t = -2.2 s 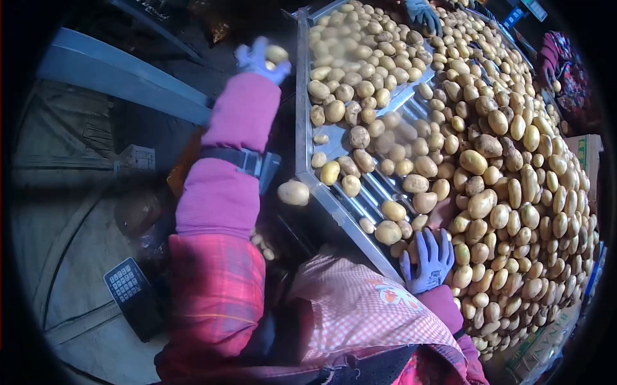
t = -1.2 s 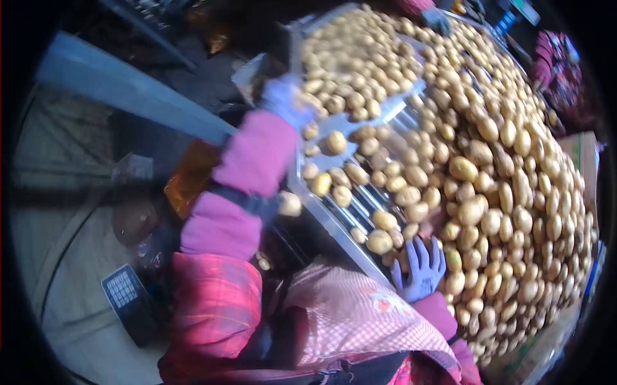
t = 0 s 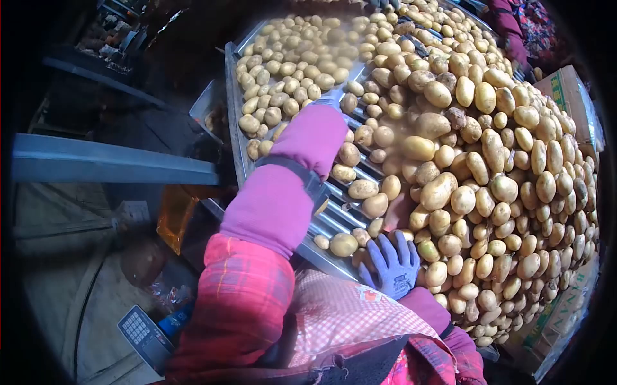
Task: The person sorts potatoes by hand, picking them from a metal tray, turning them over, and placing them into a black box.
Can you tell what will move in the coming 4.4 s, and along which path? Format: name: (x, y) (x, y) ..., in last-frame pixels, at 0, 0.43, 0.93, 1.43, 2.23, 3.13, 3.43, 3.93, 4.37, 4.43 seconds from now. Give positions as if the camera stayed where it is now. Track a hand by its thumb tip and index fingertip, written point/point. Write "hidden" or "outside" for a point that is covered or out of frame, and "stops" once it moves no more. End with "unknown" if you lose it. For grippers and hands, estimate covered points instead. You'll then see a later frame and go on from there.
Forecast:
left hand: (346, 113)/(346, 96) (363, 114)/(364, 95) (225, 92)/(198, 72) (314, 156)/(317, 135) (363, 218)/(373, 187) (351, 186)/(356, 167) (280, 185)/(272, 162) (324, 172)/(309, 143) (342, 135)/(323, 115) (342, 138)/(326, 117)

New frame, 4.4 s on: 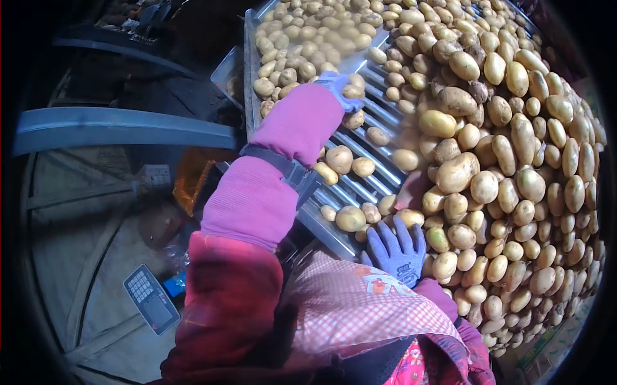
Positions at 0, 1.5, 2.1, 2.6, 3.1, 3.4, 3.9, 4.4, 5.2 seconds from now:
round yellow potato: (338, 159) hidden (203, 190) hidden hidden hidden hidden hidden hidden
oval yellow potato: hidden hidden hidden (336, 89) (336, 89) (332, 88) (323, 87) (206, 184) hidden
round pale potato: hidden hidden hidden hidden hidden hidden (306, 110) (206, 212) hidden
left hand: (358, 105)/(343, 83) (354, 189)/(352, 163) (200, 197)/(198, 183) (254, 152)/(247, 131) (300, 136)/(300, 117) (348, 104)/(354, 78) (311, 84)/(319, 76) (194, 189)/(198, 171) (342, 140)/(346, 105)

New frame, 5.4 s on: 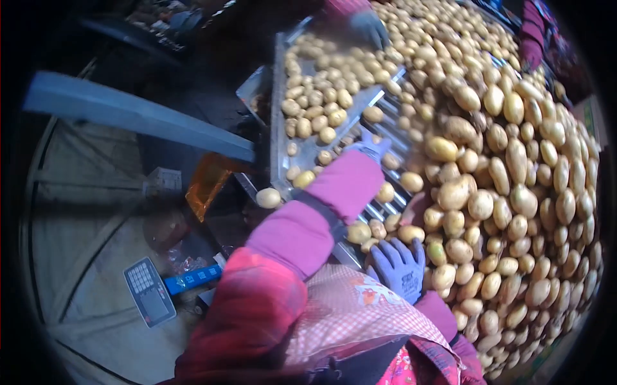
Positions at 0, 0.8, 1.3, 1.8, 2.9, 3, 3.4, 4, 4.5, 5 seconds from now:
plump yellow potato: (358, 232) (358, 232) (359, 227) hidden hidden hidden (293, 153) hidden hidden hidden
round yellow potato: hidden hidden hidden hidden hidden hidden (263, 187) (226, 231) (209, 198) (200, 211)
left hand: (373, 162)/(385, 140) (273, 229)/(259, 202) (375, 285)/(399, 256) (325, 201)/(329, 184) (343, 171)/(342, 145) (346, 161)/(345, 143) (242, 155)/(273, 141) (210, 226)/(216, 219) (194, 203)/(204, 186) (203, 219)/(190, 203)
right hand: (373, 269)/(375, 251) (369, 269)/(371, 249) (419, 282)/(422, 261) (451, 268)/(464, 250) (497, 249)/(513, 235) (496, 250)/(513, 236) (496, 248)/(511, 232) (500, 243)/(516, 229) stops

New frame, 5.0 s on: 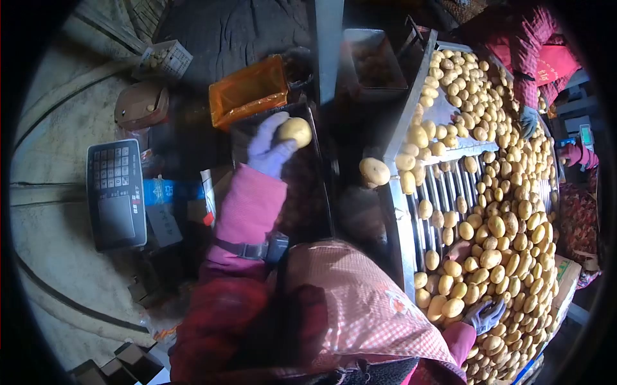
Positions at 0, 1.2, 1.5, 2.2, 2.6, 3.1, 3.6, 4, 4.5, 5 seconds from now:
rough blemished potato: hidden hidden hidden hidden (504, 197) (504, 197) (481, 192) (474, 122) (400, 125) (420, 59)
left hand: (293, 146)/(284, 114) (467, 168)/(469, 140) (476, 164)/(489, 149) (523, 186)/(526, 183) (498, 186)/(499, 176) (454, 205)/(471, 196) (469, 193)/(482, 181) (472, 129)/(468, 114) (381, 115)/(392, 113) (416, 47)/(407, 34)

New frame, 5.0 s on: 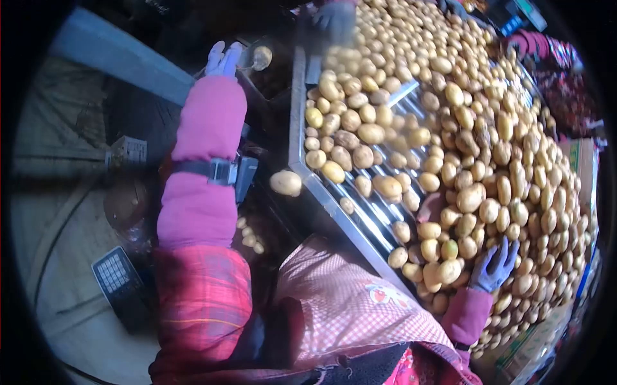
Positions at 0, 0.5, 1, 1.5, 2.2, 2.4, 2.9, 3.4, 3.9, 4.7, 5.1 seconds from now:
round cracked potato: hidden hidden hidden (396, 119) (239, 171) (233, 181) (256, 220) (234, 252) (223, 251) hidden hidden
oblong yellow potato: hidden (422, 138) (421, 130) (418, 120) (262, 155) (251, 160) (305, 200) (301, 215) (207, 227) (182, 183) hidden
left hand: (250, 52)/(244, 44) (391, 154)/(393, 131) (434, 166)/(433, 143) (393, 99)/(408, 104) (221, 158)/(259, 139) (206, 159)/(230, 152) (226, 202)/(251, 194) (226, 242)/(229, 228) (215, 232)/(206, 215) (184, 182)/(181, 179) (205, 211)/(209, 208)
right hand: (496, 248)/(506, 237) (497, 249)/(508, 237) (497, 250)/(508, 238) (497, 249)/(507, 239) (497, 247)/(505, 236) (488, 243)/(499, 226) (310, 185)/(297, 177) (299, 221)/(295, 195) (334, 224)/(332, 200) (344, 230)/(346, 204) (345, 229)/(348, 204)

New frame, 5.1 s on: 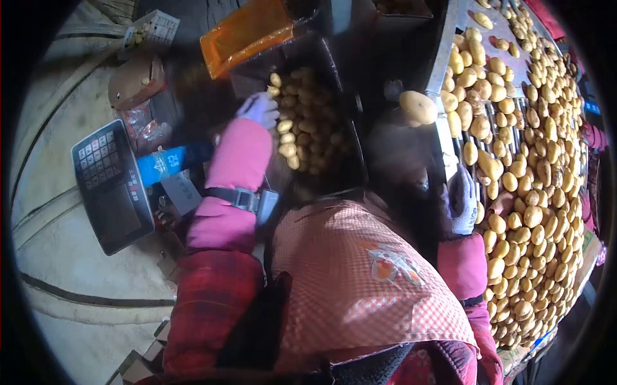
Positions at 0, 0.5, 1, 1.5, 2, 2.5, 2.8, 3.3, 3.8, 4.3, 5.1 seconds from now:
round golden potato: hidden hidden hidden hidden (461, 109) (457, 142) (472, 171) (468, 166) (480, 136) (418, 53) (394, 70)
long yellow potato: hidden hidden hidden hidden hidden hidden hidden (509, 91) (506, 78) (448, 83) (424, 101)
left hand: (265, 96)/(268, 94) (328, 110)/(330, 96) (452, 167)/(462, 157) (460, 120)/(462, 115) (458, 85)/(466, 91) (461, 119)/(466, 126) (480, 143)/(481, 160) (475, 139)/(477, 153) (485, 117)/(485, 123) (393, 30)/(440, 44) (367, 45)/(421, 56)
right hand: (445, 188)/(461, 165) (445, 188)/(462, 166) (500, 142)/(504, 124) (494, 74)/(487, 74) (458, 75)/(459, 50) (519, 181)/(517, 181) (482, 161)/(479, 150) (503, 162)/(500, 152) (499, 87)/(507, 72) (503, 74)/(501, 66) (499, 69)/(485, 55)

